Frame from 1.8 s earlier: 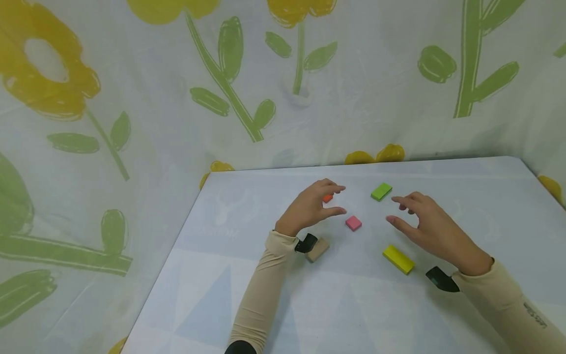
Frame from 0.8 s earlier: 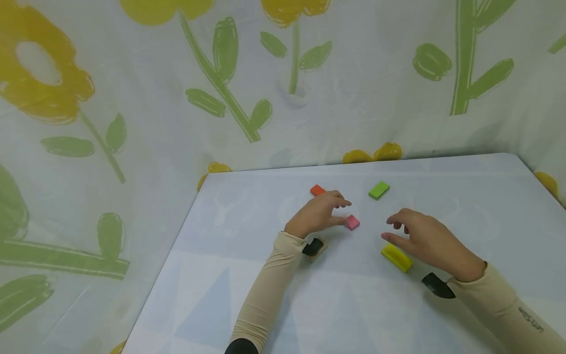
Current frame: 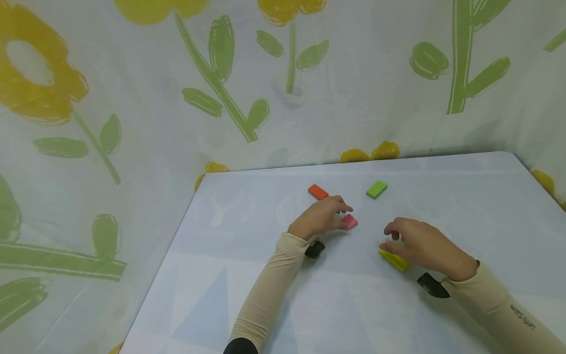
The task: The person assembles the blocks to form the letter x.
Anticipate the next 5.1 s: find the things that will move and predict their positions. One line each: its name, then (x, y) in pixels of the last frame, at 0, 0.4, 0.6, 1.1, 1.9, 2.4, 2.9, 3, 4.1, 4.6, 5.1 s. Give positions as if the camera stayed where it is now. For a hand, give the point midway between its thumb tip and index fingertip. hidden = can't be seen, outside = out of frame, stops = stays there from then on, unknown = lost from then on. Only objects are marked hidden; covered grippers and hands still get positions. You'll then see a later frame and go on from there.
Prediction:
right hand: (383, 246) (384, 251) (384, 252) (385, 255) stops

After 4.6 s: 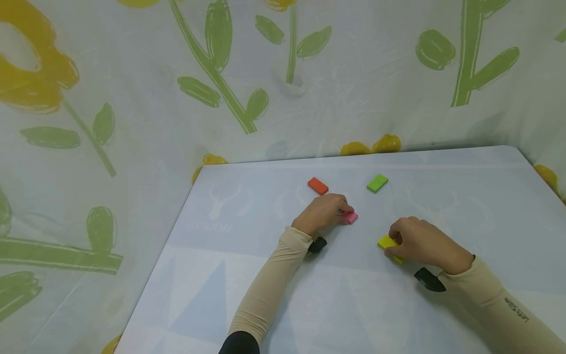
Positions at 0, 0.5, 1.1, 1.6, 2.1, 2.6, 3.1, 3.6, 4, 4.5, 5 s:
yellow rectangular block: (392, 249) (389, 248) (387, 246) (385, 244) (382, 242) (381, 240) (379, 239) (377, 236) (376, 235) (374, 234) (370, 233)
right hand: (388, 254) (387, 253) (386, 252) (382, 249) (379, 247) (378, 245) (375, 243) (374, 242) (373, 240) (369, 237) (366, 235)

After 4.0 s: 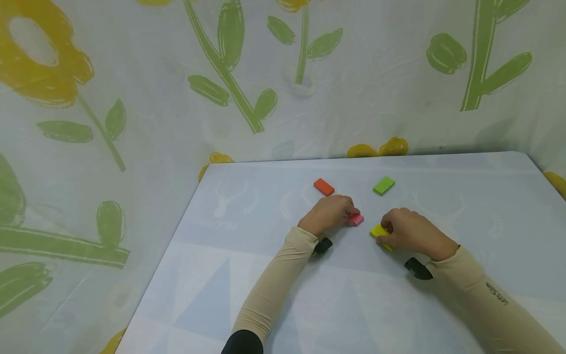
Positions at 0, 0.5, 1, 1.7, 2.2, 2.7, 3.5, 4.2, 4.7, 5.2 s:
yellow rectangular block: (383, 237) (381, 236) (377, 235) (375, 233) (372, 232) stops
right hand: (379, 242) (376, 239) (373, 237) (370, 237) (370, 236) stops

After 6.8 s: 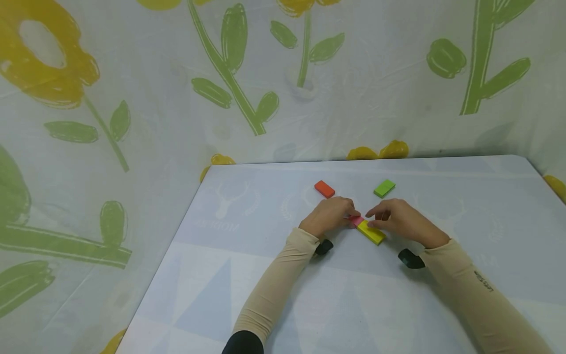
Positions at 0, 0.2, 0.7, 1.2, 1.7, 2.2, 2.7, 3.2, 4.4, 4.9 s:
left hand: (356, 223) (356, 223) (357, 223) (356, 223) (357, 222) (357, 223) (356, 221) (345, 211) (326, 226) (322, 240)

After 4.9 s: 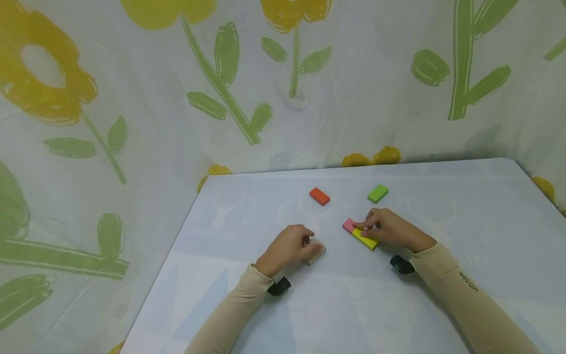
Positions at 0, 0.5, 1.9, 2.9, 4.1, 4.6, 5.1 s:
tan wooden block: (314, 254) (314, 252) (316, 252) (321, 247) (327, 244) (329, 242) (332, 240)
left hand: (316, 246) (314, 257) (315, 254) (320, 248) (327, 244) (330, 243) (333, 242)

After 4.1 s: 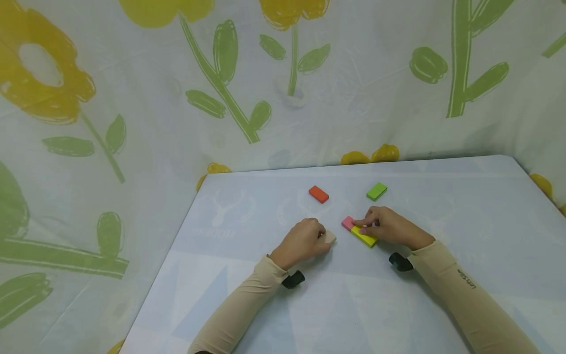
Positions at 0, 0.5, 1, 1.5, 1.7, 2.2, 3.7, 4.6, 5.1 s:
tan wooden block: (325, 241) (328, 239) (331, 238) (334, 236) (335, 235) (337, 235) stops
left hand: (326, 242) (328, 241) (331, 239) (334, 236) (335, 236) (337, 236) stops

